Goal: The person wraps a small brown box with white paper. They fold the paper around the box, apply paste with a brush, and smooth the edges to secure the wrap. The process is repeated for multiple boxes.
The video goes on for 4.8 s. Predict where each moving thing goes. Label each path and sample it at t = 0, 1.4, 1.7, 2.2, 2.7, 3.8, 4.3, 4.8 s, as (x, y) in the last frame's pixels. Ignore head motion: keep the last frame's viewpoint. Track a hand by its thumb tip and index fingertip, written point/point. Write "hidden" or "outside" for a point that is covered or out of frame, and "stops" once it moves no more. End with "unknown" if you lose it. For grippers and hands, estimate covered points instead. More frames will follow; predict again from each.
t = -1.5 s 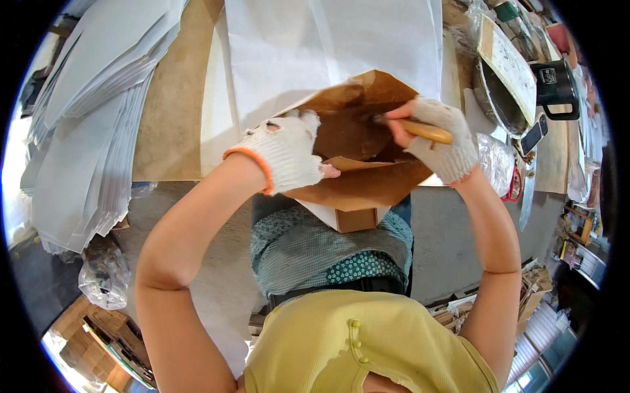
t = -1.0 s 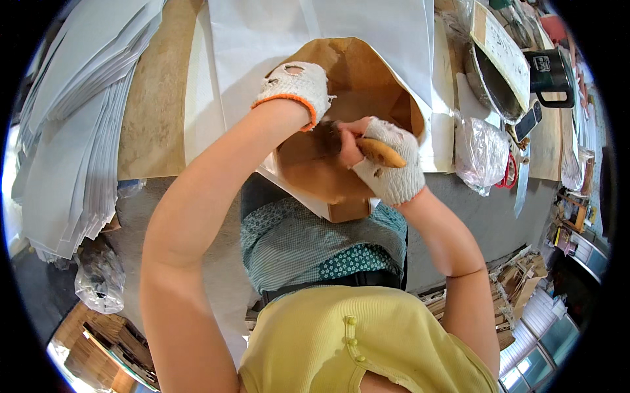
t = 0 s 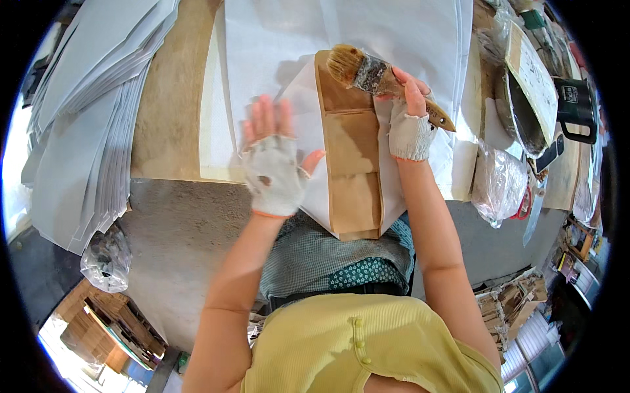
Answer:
wooden-handled paste brush: (386, 83) (449, 123) (405, 200) (354, 189) (387, 139) (360, 189) (412, 192) (361, 197)
white paper bag with brown lining: (340, 98) (342, 93) (353, 85) (348, 89) (339, 95) (338, 97) (344, 92) (349, 92)
left hand: (317, 138)/(280, 94) (307, 163)/(306, 143) (332, 121)/(328, 105) (337, 107)/(317, 102) (331, 105)/(326, 90) (306, 115)/(304, 67) (301, 86)/(299, 50) (310, 87)/(298, 53)
right hand: (409, 82)/(391, 66) (445, 127)/(427, 115) (395, 210)/(393, 203) (359, 173)/(350, 160) (397, 138)/(390, 119) (379, 185)/(364, 167) (410, 196)/(407, 188) (364, 202)/(367, 201)

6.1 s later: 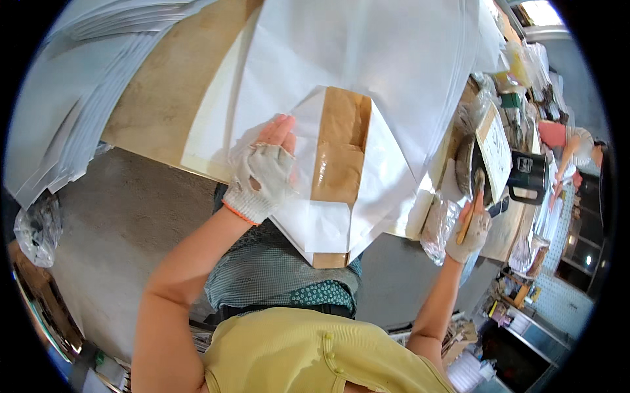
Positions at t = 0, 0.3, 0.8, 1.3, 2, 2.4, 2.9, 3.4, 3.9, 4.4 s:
wooden-handled paste brush: (474, 201) (465, 221) stops
white paper bag with brown lining: (345, 108) (328, 122) (313, 126) (314, 127) (310, 125) (302, 120) (296, 118) (308, 90) (324, 53) (333, 52)
left hand: (284, 158)/(295, 127) (289, 139)/(294, 107) (277, 167)/(284, 147) (280, 215)/(297, 197) (302, 156)/(298, 140) (345, 207)/(363, 178) (290, 195)/(299, 159) (319, 215)/(338, 174) (333, 219)/(352, 175) (300, 209)/(299, 163)
right hand: (471, 204)/(481, 191) (437, 193)/(439, 178) (386, 176)/(383, 156) (376, 226)/(371, 214) (365, 166)/(375, 164) (353, 176)/(363, 169) (335, 196)/(341, 164) (368, 155)/(374, 161) (374, 162)/(367, 155) (326, 198)/(338, 167)

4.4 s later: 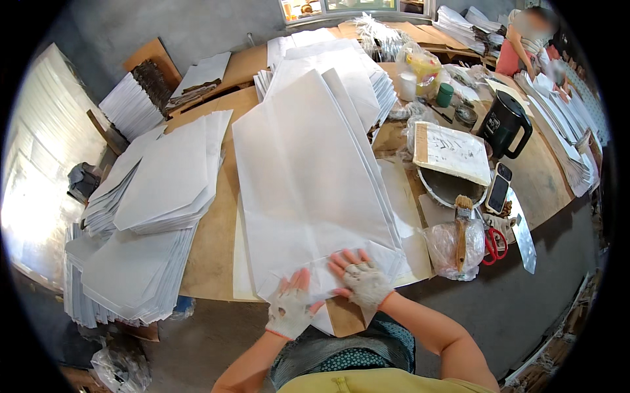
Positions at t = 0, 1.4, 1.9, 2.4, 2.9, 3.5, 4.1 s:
white paper bag with brown lining: (310, 187) (314, 48) (314, 48) (314, 48) hidden hidden hidden
white paper bag with brown lining: (345, 316) (318, 164) (310, 97) (312, 128) (315, 195) (320, 228) (315, 218)
stack of flat white paper bags: (362, 147) (377, 126) (340, 159) (314, 143) (311, 217) (371, 196) (371, 196)
left hand: (322, 304)/(305, 274) (256, 245)/(257, 235) (257, 143)/(250, 143) (250, 201)/(256, 198) (277, 267)/(265, 259) (334, 302)/(330, 261) (308, 259)/(296, 240)
right hand: (338, 288)/(333, 264) (408, 221)/(408, 221) (360, 112)/(381, 96) (390, 166)/(397, 155) (388, 260)/(390, 234) (347, 295)/(327, 260) (327, 256)/(330, 251)

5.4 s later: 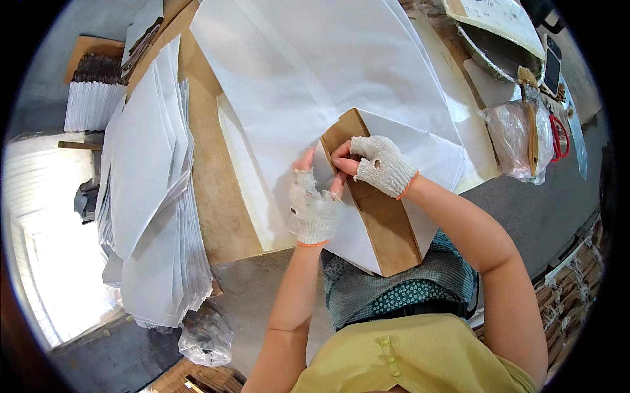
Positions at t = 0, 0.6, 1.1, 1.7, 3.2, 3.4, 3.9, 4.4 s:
white paper bag with brown lining: (330, 108) (327, 110) (334, 111) (331, 122) (334, 113) (333, 116) stops
left hand: (341, 174)/(316, 149) (326, 168)/(313, 145) (342, 143)/(330, 147) (352, 154)/(341, 148) (346, 146)/(343, 141) (345, 147)/(345, 142) (345, 147)/(344, 142) (342, 143)/(341, 138)
right hand: (339, 163)/(340, 162) (343, 164)/(343, 161) (382, 148)/(389, 124) (390, 146)/(378, 125) (393, 150)/(396, 126) (401, 152)/(394, 126) (407, 142)/(395, 122) (389, 155)/(383, 108)

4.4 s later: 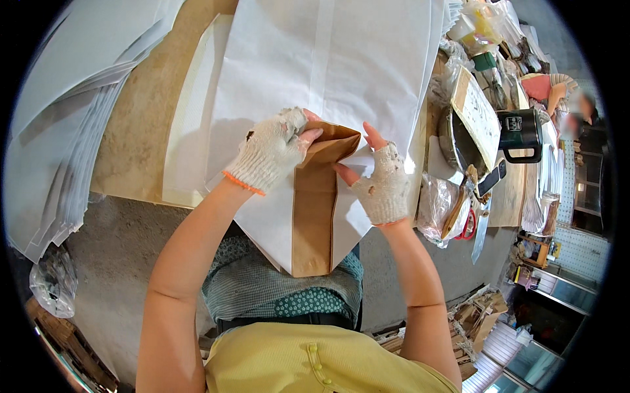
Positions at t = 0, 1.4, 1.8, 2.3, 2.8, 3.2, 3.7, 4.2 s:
white paper bag with brown lining: (320, 108) (318, 110) (320, 110) (322, 113) (319, 115) (312, 120) (319, 130) (311, 141)
left hand: (314, 132)/(311, 127) (315, 130)/(310, 126) (317, 159)/(329, 130) (334, 148)/(335, 136) (341, 122)/(323, 123) (320, 123)/(311, 110) (271, 175)/(269, 164) (233, 210)/(244, 186)
right hand: (342, 166)/(366, 127) (360, 171)/(368, 140) (381, 156)/(372, 135) (367, 164)/(364, 148) (346, 193)/(344, 191) (323, 217)/(317, 212) (336, 183)/(339, 175) (372, 201)/(371, 177)

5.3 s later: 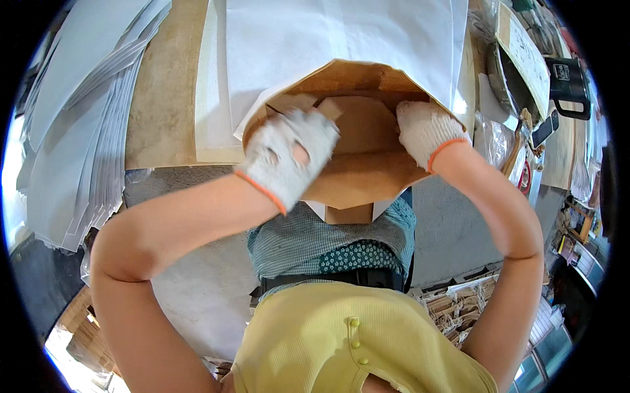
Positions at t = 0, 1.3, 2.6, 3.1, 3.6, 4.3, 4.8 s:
wooden-handled paste brush: (518, 142) (553, 130) (387, 117) (370, 143) (464, 126) (381, 54) (402, 116)
white paper bag with brown lining: (345, 84) (356, 14) (336, 56) (337, 57) (349, 57) (339, 62) (345, 61)
left hand: (301, 146)/(309, 133) (289, 168)/(291, 147) (304, 143)/(296, 93) (325, 90)/(312, 85) (325, 90)/(318, 80) (344, 122)/(303, 68) (312, 130)/(282, 87)
right hand: (414, 136)/(416, 127) (537, 122)/(539, 126) (389, 116)/(388, 112) (359, 136)/(363, 131) (464, 120)/(457, 103) (394, 53)/(373, 44) (423, 106)/(399, 96)

